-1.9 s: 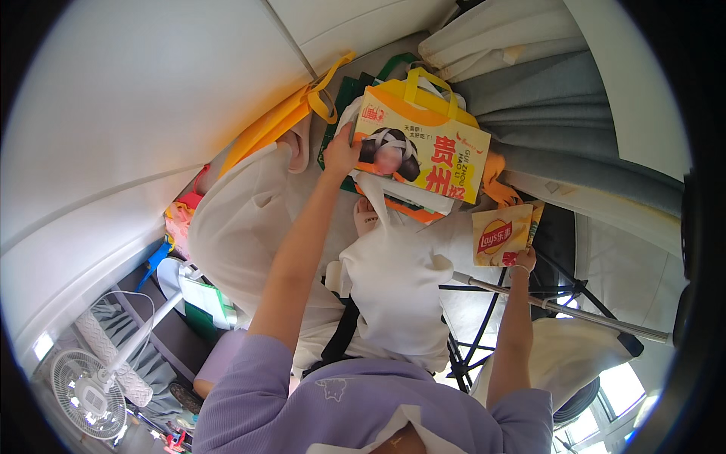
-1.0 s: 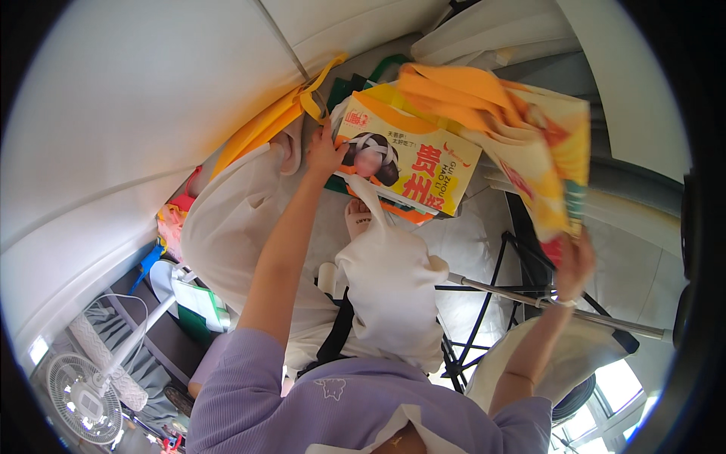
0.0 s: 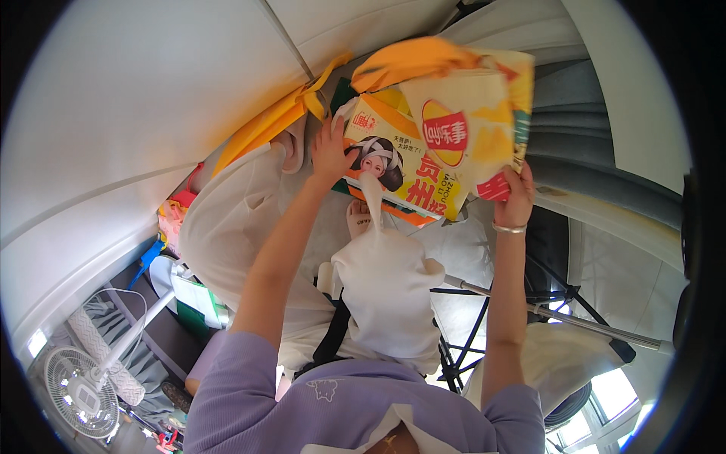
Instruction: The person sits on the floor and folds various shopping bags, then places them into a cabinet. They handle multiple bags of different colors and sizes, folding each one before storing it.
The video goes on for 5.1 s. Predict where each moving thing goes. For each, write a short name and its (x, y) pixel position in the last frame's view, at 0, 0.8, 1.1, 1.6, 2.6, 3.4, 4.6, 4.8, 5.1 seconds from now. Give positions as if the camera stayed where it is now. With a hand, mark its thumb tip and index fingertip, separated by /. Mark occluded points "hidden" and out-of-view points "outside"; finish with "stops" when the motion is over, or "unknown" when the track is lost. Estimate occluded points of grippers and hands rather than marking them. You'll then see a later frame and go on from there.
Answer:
Lay's tote bag with orange handles: (467, 127) (411, 161) (410, 168) (416, 165) (408, 166) stops
flat yellow balabala bag: (261, 128) (261, 128) (261, 128) (261, 128) (349, 77) (526, 91) (509, 117) (478, 127) (426, 119)
left hand: (353, 151)/(339, 118) (345, 158)/(337, 129) (347, 156)/(333, 129) (348, 153)/(338, 126) (202, 104)/(221, 89) unknown
right hand: (504, 169)/(509, 152) (437, 193)/(445, 183) (436, 197)/(448, 188) (440, 195)/(463, 184) (434, 147)/(423, 114) (534, 211)/(536, 180) (498, 205)/(484, 185) (484, 199)/(473, 182) (447, 182)/(436, 176)

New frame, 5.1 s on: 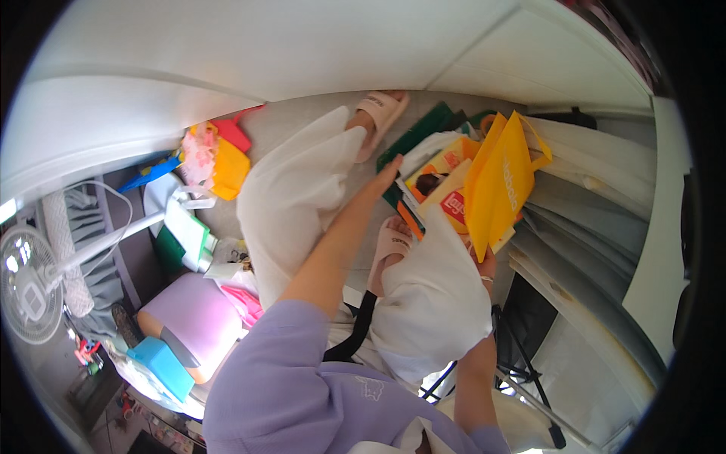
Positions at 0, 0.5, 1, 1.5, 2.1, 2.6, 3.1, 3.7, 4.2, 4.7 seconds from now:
crumpled yellow balabala bag: (229, 168) (229, 168) (229, 168) (230, 162) (198, 178) (218, 226) (264, 205) (244, 217) (209, 218) (212, 233)
left hand: (400, 156)/(396, 160) (409, 151)/(394, 146) (246, 150)/(243, 144) (257, 185)/(258, 178) (201, 189)/(197, 179) (211, 223)/(212, 213) (174, 187)/(176, 168) (149, 190)/(158, 169) (108, 205)/(130, 182) (119, 194)/(122, 210)

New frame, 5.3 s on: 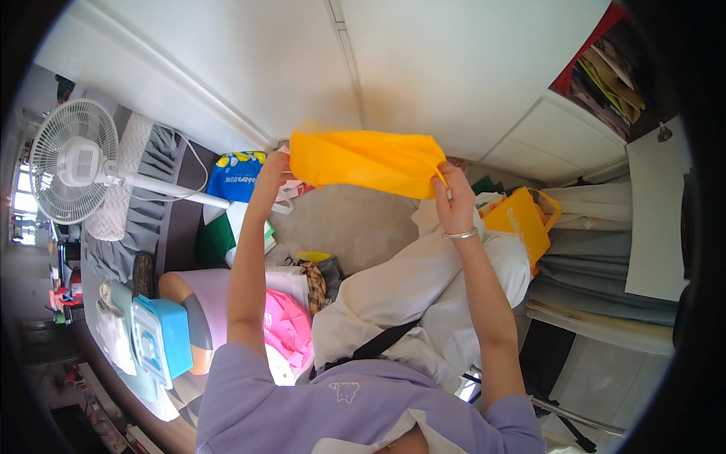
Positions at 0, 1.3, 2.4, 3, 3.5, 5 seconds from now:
crumpled yellow balabala bag: (366, 161) (382, 163) (412, 204) (419, 178) (420, 194) (459, 237)
left hand: (281, 154)/(299, 162) (320, 137)/(313, 143) (343, 202)/(348, 224) (343, 158)/(342, 153) (363, 171)/(364, 150) (357, 117)/(395, 135)
right hand: (437, 178)/(440, 177) (454, 170)/(449, 182) (481, 208)/(481, 199) (507, 214)/(509, 209) (503, 231)/(511, 181) (546, 253)/(553, 244)

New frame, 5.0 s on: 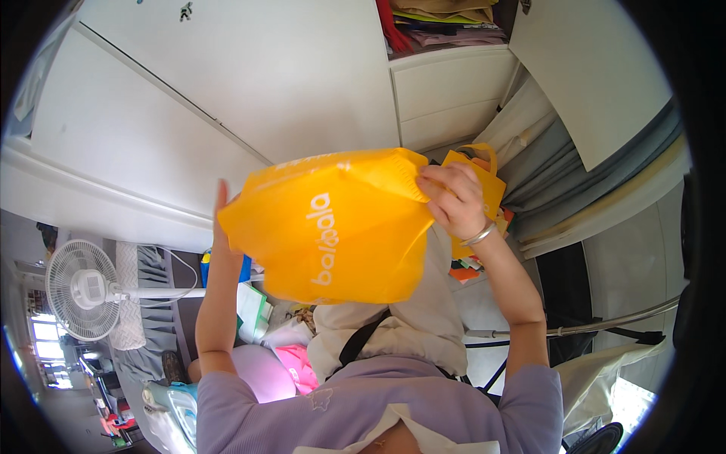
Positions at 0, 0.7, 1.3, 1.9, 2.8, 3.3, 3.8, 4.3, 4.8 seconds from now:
crumpled yellow balabala bag: (335, 227) (349, 225) (365, 256) (362, 218) (369, 223) (343, 201) (353, 242) stops
left hand: (233, 187)/(264, 184) (270, 184)/(279, 167) (291, 231)/(295, 206) (286, 217)/(293, 201) (388, 177)/(384, 173) (302, 124)/(304, 131) (297, 154)/(304, 158) (352, 158)/(352, 165) (376, 168)/(371, 160)
right hand: (433, 194)/(425, 184) (444, 180)/(443, 175) (452, 212)/(451, 211) (445, 227)/(445, 227) (420, 172)/(430, 157) (443, 218)/(458, 180) (458, 188)/(455, 183) (425, 241)/(423, 236) (422, 250)/(422, 246)

